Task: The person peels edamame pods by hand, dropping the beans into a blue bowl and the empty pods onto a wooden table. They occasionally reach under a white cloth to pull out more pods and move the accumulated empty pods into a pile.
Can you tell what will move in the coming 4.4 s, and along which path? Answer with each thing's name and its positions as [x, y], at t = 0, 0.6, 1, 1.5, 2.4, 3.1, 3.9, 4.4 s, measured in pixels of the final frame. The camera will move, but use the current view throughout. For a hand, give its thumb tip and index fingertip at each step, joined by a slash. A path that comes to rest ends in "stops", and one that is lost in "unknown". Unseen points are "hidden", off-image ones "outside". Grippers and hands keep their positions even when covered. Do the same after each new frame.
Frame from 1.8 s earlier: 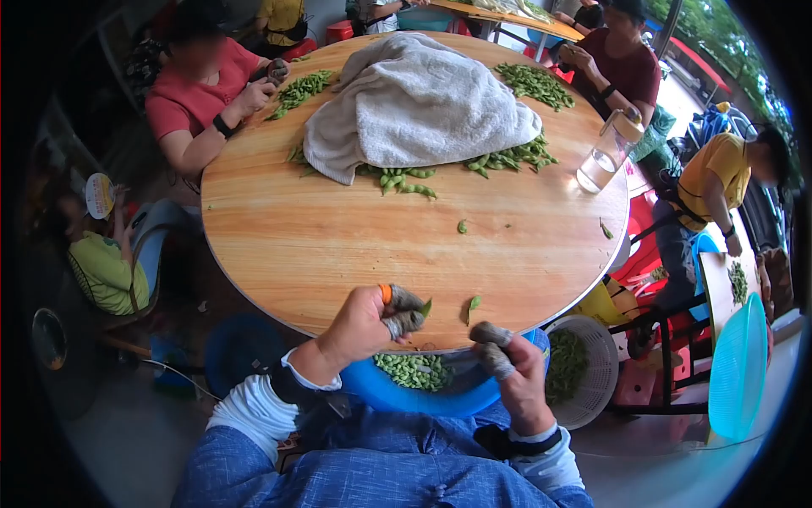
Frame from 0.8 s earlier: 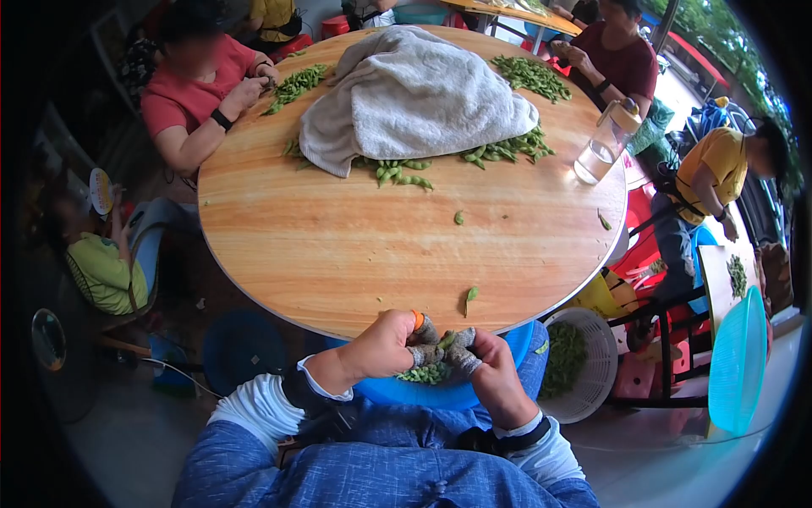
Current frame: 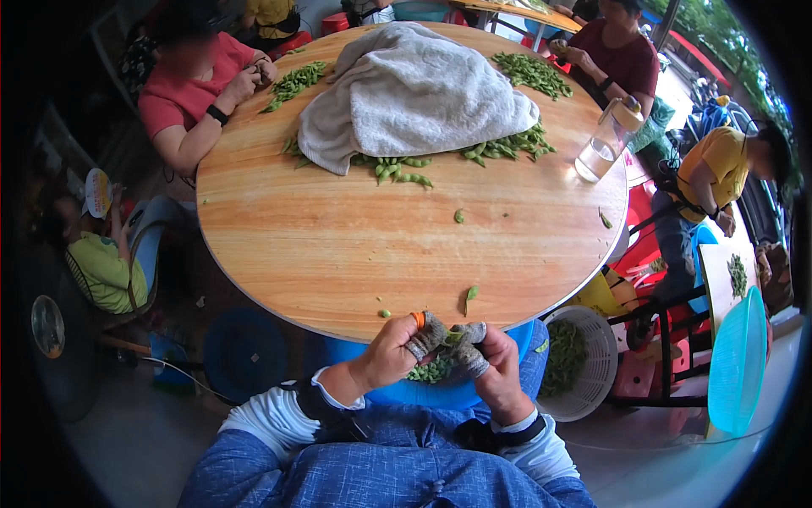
small edamame pod: [453, 337] [531, 299] hidden hidden hidden hidden hidden hidden
short edamame pod with stem: [471, 296] [471, 296] [471, 296] [474, 297] [459, 346] [456, 354] [450, 345] [454, 346]
left hand: [436, 337]/[443, 339] [381, 301]/[382, 288] [400, 359]/[396, 343] [463, 287]/[469, 284] [447, 349]/[437, 358] [443, 351]/[437, 358] [423, 358]/[432, 341] [429, 365]/[445, 334]
right hand: [459, 351]/[453, 333] [534, 305]/[533, 295] [600, 344]/[602, 338] [561, 347]/[563, 337] [463, 360]/[449, 341] [462, 368]/[449, 345] [454, 351]/[448, 333] unknown

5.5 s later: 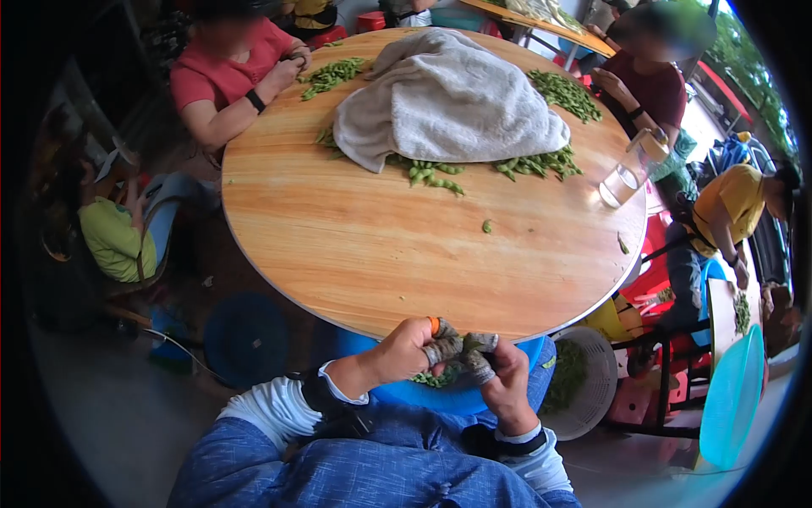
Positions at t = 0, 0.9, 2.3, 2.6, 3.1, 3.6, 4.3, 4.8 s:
bunch of edamame pods: hidden hidden hidden hidden [455, 163] [417, 217] [409, 244] [432, 250]
left hand: [460, 345]/[459, 352] [380, 341]/[391, 331] [390, 182]/[373, 168] [394, 166]/[389, 155] [408, 155]/[401, 151] [398, 202]/[406, 190] [386, 193]/[399, 191] [422, 177]/[422, 170]
right hand: [467, 358]/[465, 344] [601, 345]/[596, 335] [587, 188]/[589, 177] [553, 160]/[554, 145] [495, 180]/[486, 155] [471, 238]/[452, 216] [460, 224]/[438, 195] [452, 193]/[452, 175]

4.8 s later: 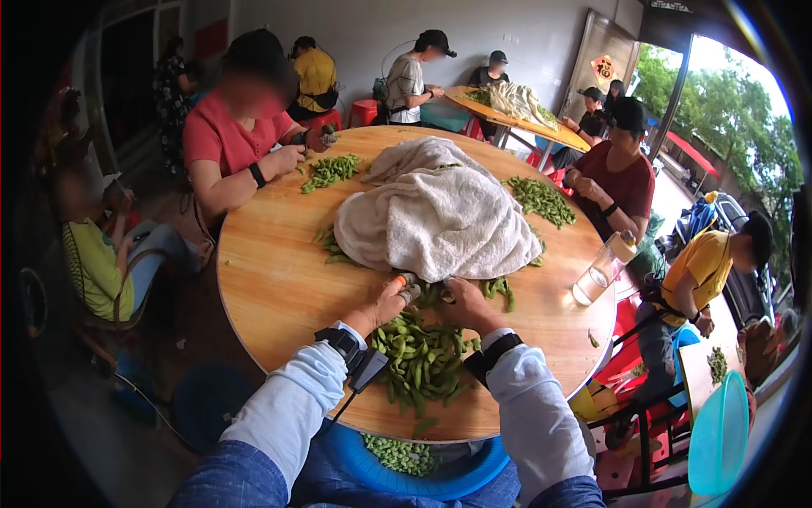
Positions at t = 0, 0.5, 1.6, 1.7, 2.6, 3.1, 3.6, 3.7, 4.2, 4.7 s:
long edamame pod: hidden hidden hidden hidden hidden [453, 411] [462, 437] [460, 439] [456, 442] [452, 446]
left hand: [415, 290]/[413, 282] [400, 283]/[403, 275] [424, 496]/[425, 476] [440, 355]/[452, 341] [434, 359]/[441, 348] [459, 408]/[463, 397] [448, 448]/[462, 428] [452, 452]/[461, 432] [453, 458]/[474, 409] [428, 452]/[440, 437]
right hand: [441, 307]/[442, 289] [499, 336]/[489, 308] [477, 417]/[484, 402] [474, 417]/[480, 402] [478, 415]/[478, 386] [448, 430]/[446, 414] [478, 452]/[464, 442] [477, 450]/[463, 440] stops

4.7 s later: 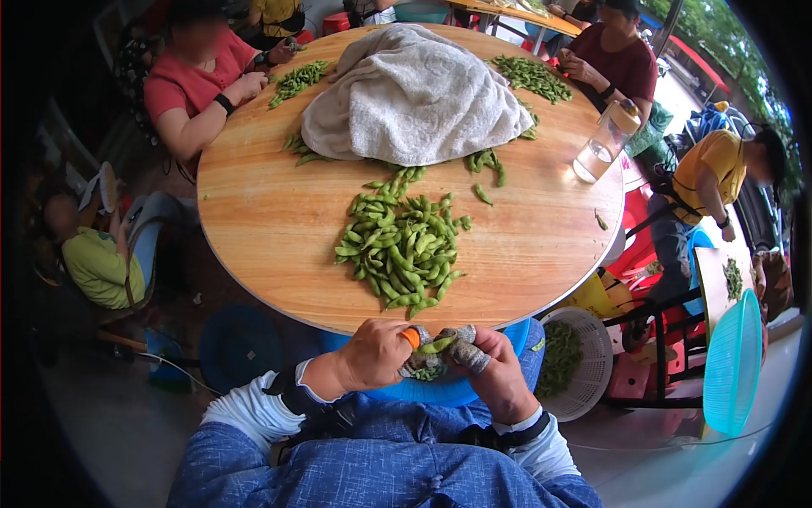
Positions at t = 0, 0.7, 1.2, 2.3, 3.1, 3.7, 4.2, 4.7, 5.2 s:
long edamame pod: [436, 345] [452, 340] [450, 330] [454, 333] [446, 340] [450, 336] [445, 334] [431, 349] [433, 334]
left hand: [413, 355]/[424, 335] [435, 361]/[443, 344] [420, 353]/[437, 333] [419, 360]/[428, 346] [416, 362]/[422, 352] [432, 356]/[437, 339] [428, 342]/[432, 341] [440, 349]/[439, 342] [437, 348]/[436, 338]
right hand: [456, 348]/[443, 339] [469, 346]/[453, 335] [460, 357]/[449, 342] [458, 362]/[450, 341] [448, 361]/[437, 346] [448, 358]/[443, 349] [443, 358]/[439, 349] [438, 371]/[441, 361] [437, 369]/[435, 356]

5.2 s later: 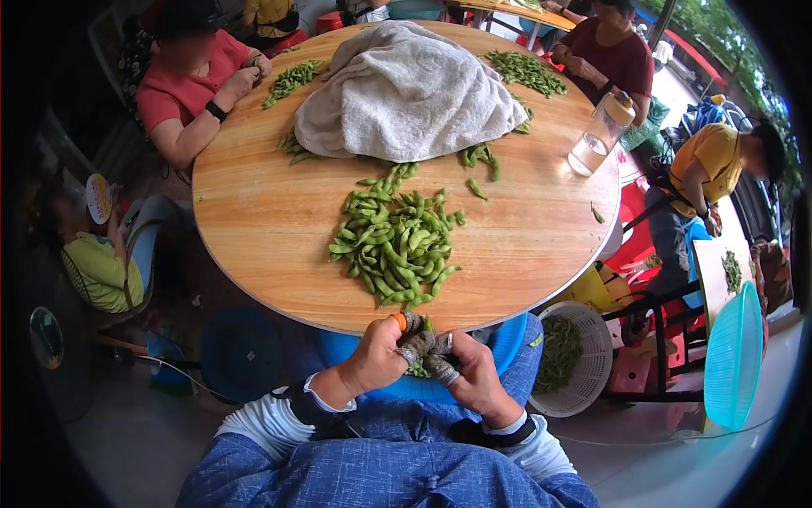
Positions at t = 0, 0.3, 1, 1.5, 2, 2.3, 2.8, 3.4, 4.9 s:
long edamame pod: [428, 330] [418, 331] [434, 340] [441, 345] [440, 350] [437, 350] [453, 339] [447, 349] [448, 354]
left hand: [432, 344]/[430, 334] [429, 338]/[430, 333] [429, 360]/[435, 342] [430, 360]/[442, 337] [432, 354]/[441, 344] [436, 357]/[446, 345] [438, 343]/[439, 332] [436, 352]/[452, 341] [437, 376]/[448, 354]
right hand: [432, 366]/[430, 352] [434, 363]/[433, 353] [449, 351]/[442, 331] [455, 353]/[444, 327] [451, 357]/[440, 336] [443, 357]/[441, 339] [461, 344]/[464, 332] [465, 354]/[461, 343] [445, 373]/[439, 350]

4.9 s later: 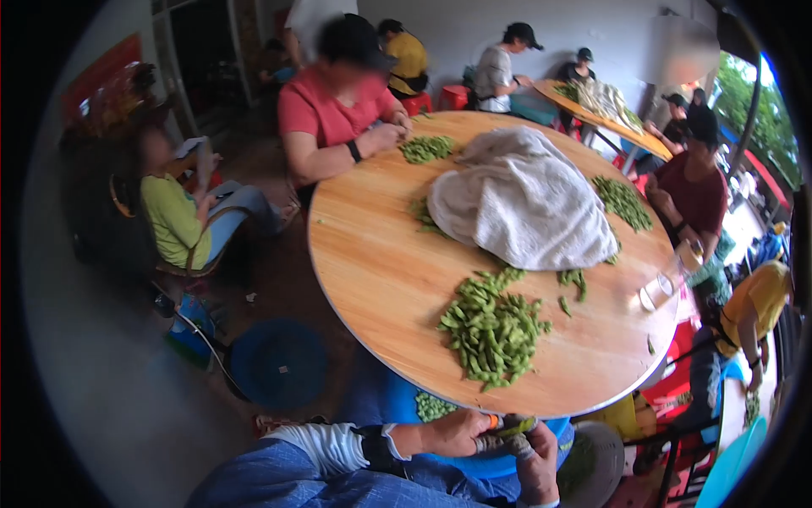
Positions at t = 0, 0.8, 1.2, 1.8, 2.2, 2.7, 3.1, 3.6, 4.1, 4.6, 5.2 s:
long edamame pod: [515, 428] [515, 425] [502, 430] [593, 433] hidden hidden hidden hidden hidden hidden hidden
plump edamame pod: hidden [525, 370] [525, 370] [525, 370] [531, 376] [527, 411] [525, 413] [523, 417] [521, 415] [518, 412] [515, 414]
left hand: [496, 445]/[510, 429] [504, 433]/[510, 427] [499, 430]/[503, 429] [510, 416]/[510, 401] [518, 382]/[515, 378] [514, 413]/[508, 416] [511, 415]/[507, 418] [511, 417]/[506, 421] [491, 428]/[503, 415] [503, 413]/[509, 417] [503, 415]/[500, 419]
right hand: [516, 439]/[511, 423] [510, 435]/[511, 420] [502, 442]/[503, 430] [592, 450]/[590, 447] [566, 430]/[564, 418] [533, 425]/[526, 415] [527, 429]/[522, 416] [525, 425]/[518, 417] [527, 425]/[520, 415] [525, 422]/[517, 414] [511, 425]/[510, 415]

